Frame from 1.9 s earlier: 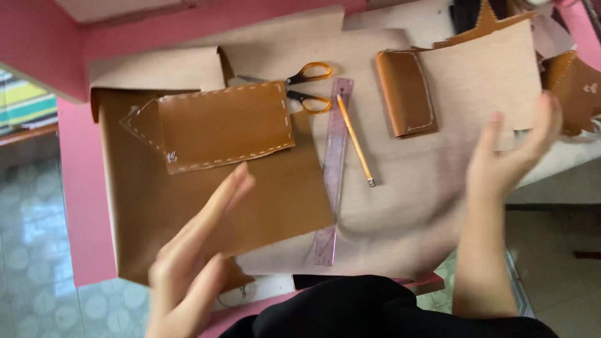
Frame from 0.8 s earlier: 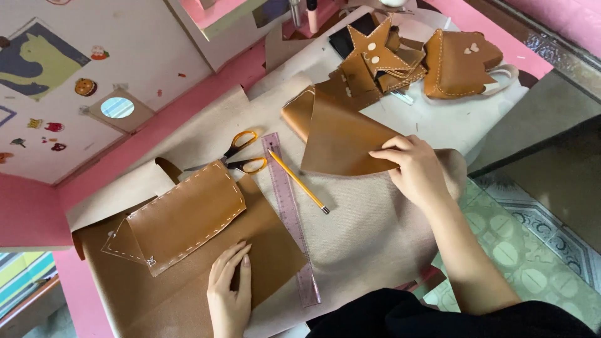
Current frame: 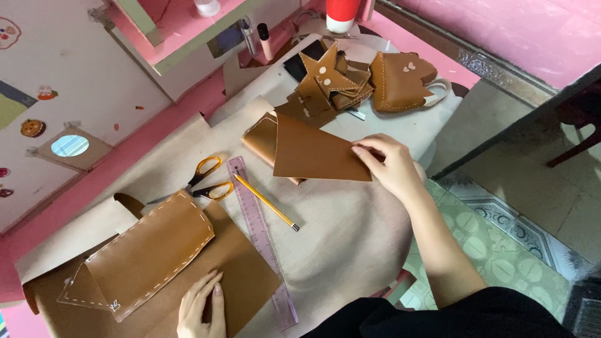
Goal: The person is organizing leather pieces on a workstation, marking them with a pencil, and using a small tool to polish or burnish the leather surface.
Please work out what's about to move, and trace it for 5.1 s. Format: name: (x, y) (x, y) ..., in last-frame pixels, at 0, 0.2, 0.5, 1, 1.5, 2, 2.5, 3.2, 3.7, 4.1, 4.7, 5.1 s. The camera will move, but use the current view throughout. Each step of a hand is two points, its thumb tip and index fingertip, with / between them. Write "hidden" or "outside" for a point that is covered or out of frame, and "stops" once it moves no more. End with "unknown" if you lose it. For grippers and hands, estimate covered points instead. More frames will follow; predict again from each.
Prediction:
large brown leather sheet with beige back: (338, 216) (339, 217) (339, 218) (322, 213) (331, 228) (334, 230) (268, 247) (238, 266) (229, 270) (229, 267) (230, 271) (230, 265)
star-shaped brown leather piece: (325, 73) (325, 73) (325, 73) (325, 73) (325, 73) (325, 73) (325, 73) (325, 73) (325, 73) (314, 74) (303, 72) (296, 87)
bunch of small brown leather pieces: (347, 91) (347, 91) (347, 91) (347, 91) (347, 91) (347, 91) (347, 91) (347, 91) (347, 91) (312, 93) (309, 98) (262, 98)
left hand: (217, 285)/(221, 275) (217, 285)/(221, 274) (217, 284)/(221, 274) (218, 284)/(223, 273) (218, 287)/(223, 276) (220, 285)/(226, 274) (182, 301)/(224, 260) (169, 326)/(178, 336) (156, 337)/(159, 337) (160, 333)/(168, 334) (161, 328)/(158, 318) (163, 327)/(171, 320)
right hand: (356, 148)/(354, 149) (360, 144)/(355, 138) (338, 156)/(343, 140) (303, 210)/(315, 171) (411, 178)/(420, 160) (424, 232)/(419, 230) outside outside (347, 129)/(360, 101) (317, 113)/(324, 74) (324, 95)/(335, 79) (345, 59)/(356, 72)

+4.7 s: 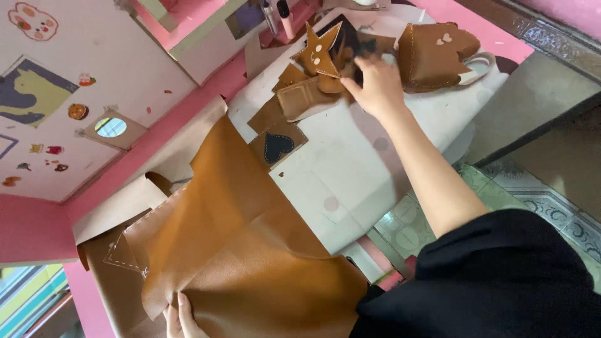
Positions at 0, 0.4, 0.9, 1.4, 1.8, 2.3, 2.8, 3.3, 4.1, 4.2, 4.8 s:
yellow pencil: (273, 191) (273, 191) (273, 191) (273, 191) (273, 191) (273, 191) (259, 235) (247, 236) (244, 239) (243, 239) (239, 243)
small white mallet: hidden hidden hidden outside (459, 68) (493, 191) (302, 235) (351, 216) (377, 243) (332, 232) (280, 266)
large brown leather sheet with beige back: (244, 249) (245, 243) (257, 238) (259, 240) (310, 189) (307, 210) stops
star-shaped brown leather piece: (322, 52) (312, 67) stops
bunch of small brown leather pieces: (327, 80) (279, 80) stops
left hand: (181, 294)/(179, 284) (182, 293)/(190, 288) (195, 287)/(206, 292) (208, 280)/(213, 305) (348, 197)/(366, 166) (287, 255)/(267, 232) (257, 248)/(250, 240) (246, 253)/(239, 245) (246, 257)/(241, 250) (243, 256)/(239, 248) (232, 263)/(257, 252)
right hand: (342, 77)/(356, 58) (368, 35)/(380, 49) (366, 38)/(382, 23) outside (558, 175)/(553, 179) (485, 194)/(467, 181) (308, 254)/(300, 235) (351, 234)/(349, 223) (367, 254)/(360, 240) (352, 253)/(345, 236) (295, 286)/(296, 280)

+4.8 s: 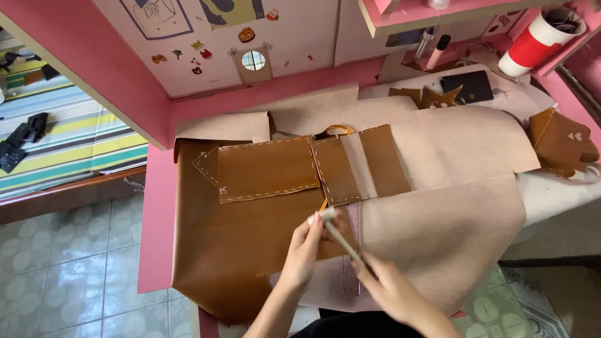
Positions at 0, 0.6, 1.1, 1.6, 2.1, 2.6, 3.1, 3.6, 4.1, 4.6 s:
yellow pencil: (324, 204) (324, 204) (324, 204) (320, 208) (313, 191) (260, 164) (258, 176) stops
small white mallet: (344, 241) (439, 43) (421, 54) (405, 179) (390, 190) (379, 226) (375, 231) (385, 240) (345, 240) (354, 72)
left hand: (318, 216)/(339, 218) (283, 194)/(290, 188) (286, 197)/(294, 195) (324, 218)/(308, 210) (304, 202)/(301, 204) (241, 203)/(242, 203) (242, 207)/(233, 198) (240, 207)/(232, 197) (239, 207)/(234, 198) (238, 210)/(238, 202)
right hand: (355, 264)/(349, 261) (422, 69)/(419, 80) (410, 81)/(416, 96) (404, 201)/(401, 225) (392, 213)/(391, 239) (388, 254)/(394, 264) (389, 259)/(397, 276) (396, 270)/(398, 285) (367, 266)/(373, 283) (377, 98)/(390, 109)

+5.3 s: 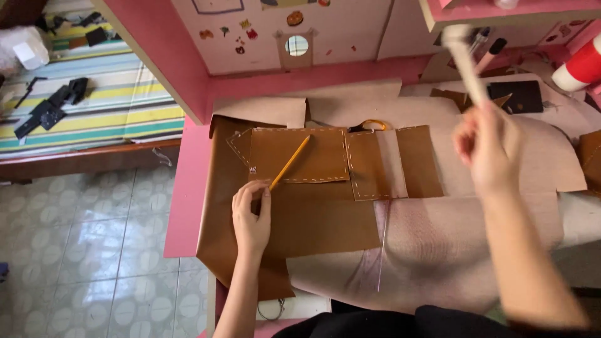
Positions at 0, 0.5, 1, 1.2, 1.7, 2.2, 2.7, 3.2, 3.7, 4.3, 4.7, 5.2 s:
small white mallet: (470, 73) (472, 261) (381, 243) (374, 200) (386, 119) (381, 239) (385, 91) (362, 155) (309, 181) (296, 211) (293, 215) (297, 205)
left hand: (265, 193)/(268, 187) (305, 217)/(302, 240) (296, 218)/(287, 244) (303, 204)/(299, 226) (306, 201)/(305, 226) (297, 176)/(293, 202) (302, 178)/(303, 203) (305, 179)/(309, 201) (307, 181)/(327, 176) (203, 194)/(233, 186) (213, 187)/(239, 185) (225, 182)/(247, 185)
right hand: (483, 113)/(469, 144) (439, 295)/(423, 309) (378, 267)/(378, 295) (381, 222)/(396, 246) (388, 143)/(384, 174) (365, 260)/(358, 288) (400, 116)/(399, 146) (359, 180)/(351, 177) (315, 186)/(307, 186) (307, 210)/(305, 207) (305, 217)/(304, 212) (308, 207)/(297, 202)

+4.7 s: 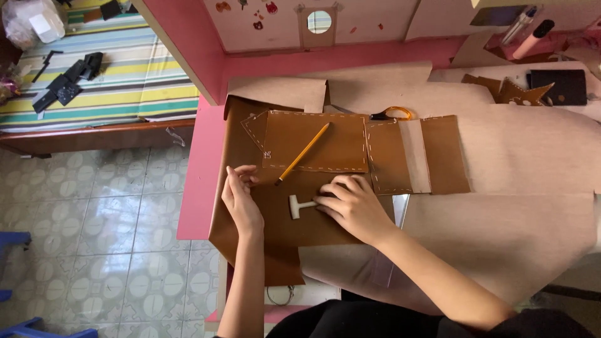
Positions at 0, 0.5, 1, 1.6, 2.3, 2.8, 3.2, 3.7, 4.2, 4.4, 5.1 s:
yellow pencil: (302, 154) (302, 154) (302, 154) (302, 154) (302, 154) (302, 154) (302, 154) (307, 154) (298, 140) (292, 163) (294, 183)
small white mallet: (308, 205) (313, 195) (304, 215) (325, 183) (311, 214) (305, 216) (310, 192) (301, 222) (312, 203) (306, 223) (307, 229)
rectangular brown leather piece with white dashes: (315, 142) (315, 142) (315, 142) (315, 142) (315, 142) (315, 142) (315, 142) (315, 142) (308, 129) stops
left hand: (229, 172)/(254, 171) (241, 168)/(263, 171) (245, 167)/(266, 171) (247, 166)/(267, 170) (249, 166)/(268, 170) (250, 166)/(269, 171) (250, 165)/(269, 170) (304, 168)/(293, 159) (289, 157)/(288, 145) (273, 185)/(277, 182) (272, 198)/(277, 193)
right hand: (320, 207)/(320, 202) (325, 198)/(313, 192) (320, 209)/(318, 211) (340, 194)/(329, 188) (324, 212)/(322, 206) (319, 216)/(322, 212) (322, 191)/(317, 201) (317, 219)/(320, 215) (326, 203)/(322, 199) (321, 216)/(320, 213) (326, 217)/(315, 214)

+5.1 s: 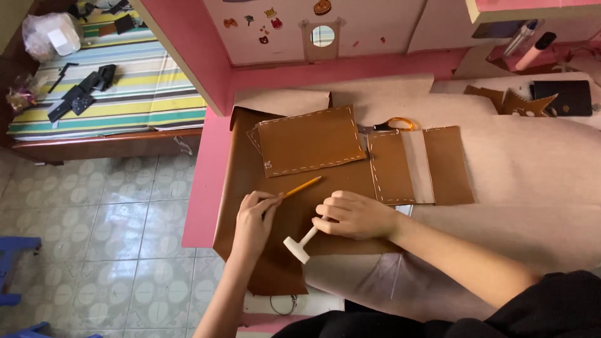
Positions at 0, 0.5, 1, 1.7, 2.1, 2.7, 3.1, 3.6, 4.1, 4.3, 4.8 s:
yellow pencil: (296, 190) (294, 182) (303, 172) (306, 175) (327, 78) (343, 71) (335, 72) (342, 70) (341, 72) (341, 70) (333, 69)
small white mallet: (308, 236) (303, 227) (304, 182) (310, 214) (345, 111) (364, 92) (356, 94) (370, 76) (496, 42) (490, 41) (394, 66)
left hand: (274, 205)/(279, 200) (276, 198)/(279, 193) (275, 195)/(280, 190) (286, 189)/(287, 187) (308, 104)/(312, 101) (328, 102)/(334, 98) (322, 99)/(333, 98) (328, 99)/(340, 98) (328, 97)/(341, 97) (329, 97)/(342, 98) (328, 97)/(334, 92)
right hand: (327, 224)/(316, 221) (318, 220)/(315, 215) (323, 189)/(312, 194) (325, 209)/(326, 207) (361, 123)/(359, 116) (373, 100)/(370, 97) (361, 106)/(361, 99) (380, 94)/(381, 90) (477, 74)/(464, 66) (474, 74)/(462, 68) (398, 90)/(393, 86)

